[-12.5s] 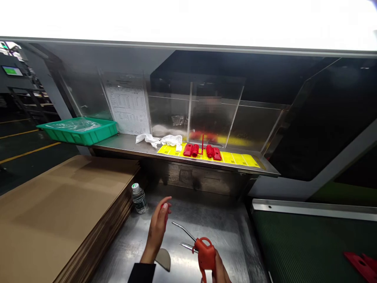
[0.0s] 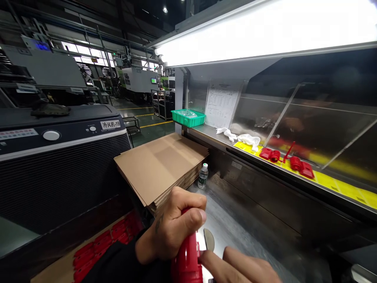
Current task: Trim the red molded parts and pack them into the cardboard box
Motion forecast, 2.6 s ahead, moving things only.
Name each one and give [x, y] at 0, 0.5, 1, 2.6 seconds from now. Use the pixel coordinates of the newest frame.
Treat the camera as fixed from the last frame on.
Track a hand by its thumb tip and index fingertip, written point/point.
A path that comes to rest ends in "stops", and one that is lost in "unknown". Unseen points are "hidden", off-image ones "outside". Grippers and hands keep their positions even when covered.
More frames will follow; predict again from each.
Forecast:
red molded plastic part: [187, 255] [186, 239] [185, 233] [194, 220]
left hand: [205, 214]/[184, 227] [200, 218]/[205, 236] [178, 222]/[185, 217] [192, 207]/[197, 205]

